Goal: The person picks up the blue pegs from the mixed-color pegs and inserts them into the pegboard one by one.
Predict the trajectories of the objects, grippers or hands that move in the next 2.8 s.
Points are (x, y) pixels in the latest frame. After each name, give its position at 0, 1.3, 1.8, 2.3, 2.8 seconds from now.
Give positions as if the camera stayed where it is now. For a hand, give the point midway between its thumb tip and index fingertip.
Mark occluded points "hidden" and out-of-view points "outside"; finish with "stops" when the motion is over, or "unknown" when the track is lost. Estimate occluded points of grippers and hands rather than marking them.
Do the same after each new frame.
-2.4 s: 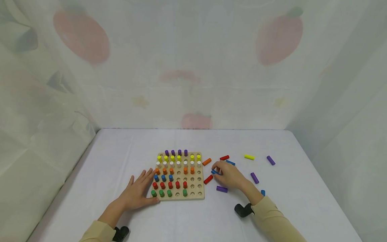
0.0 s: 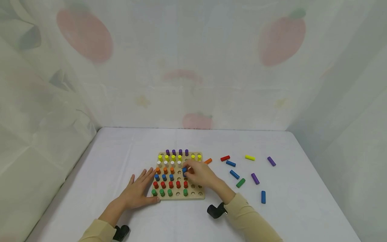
blue wooden peg: (184, 171) (179, 174) stops

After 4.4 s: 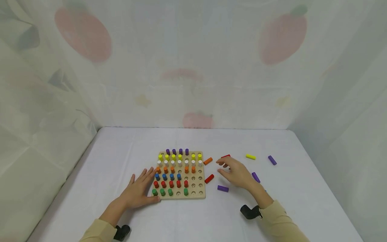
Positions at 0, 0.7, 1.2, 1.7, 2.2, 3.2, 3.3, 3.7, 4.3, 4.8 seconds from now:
blue wooden peg: (235, 172) (235, 172) (235, 172) (235, 172) (235, 169) (224, 163) (222, 163) (214, 164) (204, 166) (197, 170)
right hand: (213, 168) (227, 171) (229, 173) (229, 173) (229, 171) (218, 164) (217, 164) (209, 165) (198, 168) (191, 171)

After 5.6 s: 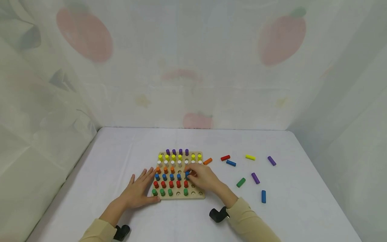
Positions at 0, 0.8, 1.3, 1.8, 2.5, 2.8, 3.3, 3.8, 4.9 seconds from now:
right hand: (181, 176) (180, 176) (180, 177) (180, 177) (187, 171) (194, 166) (209, 162) (220, 161) (226, 164)

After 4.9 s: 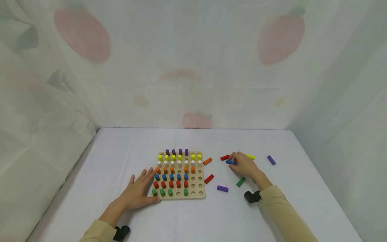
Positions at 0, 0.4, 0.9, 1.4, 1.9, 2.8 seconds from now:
blue wooden peg: (231, 163) (231, 162) (230, 161) (229, 160) (221, 160) (210, 166)
right hand: (226, 164) (225, 164) (225, 162) (224, 162) (218, 163) (204, 168)

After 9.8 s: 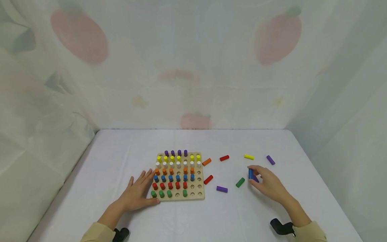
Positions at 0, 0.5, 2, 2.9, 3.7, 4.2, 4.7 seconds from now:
blue wooden peg: (250, 174) (239, 169) (216, 167) (201, 173) (199, 176) (199, 176) hidden
right hand: (245, 176) (233, 170) (211, 169) (195, 174) (193, 178) (193, 178) unknown

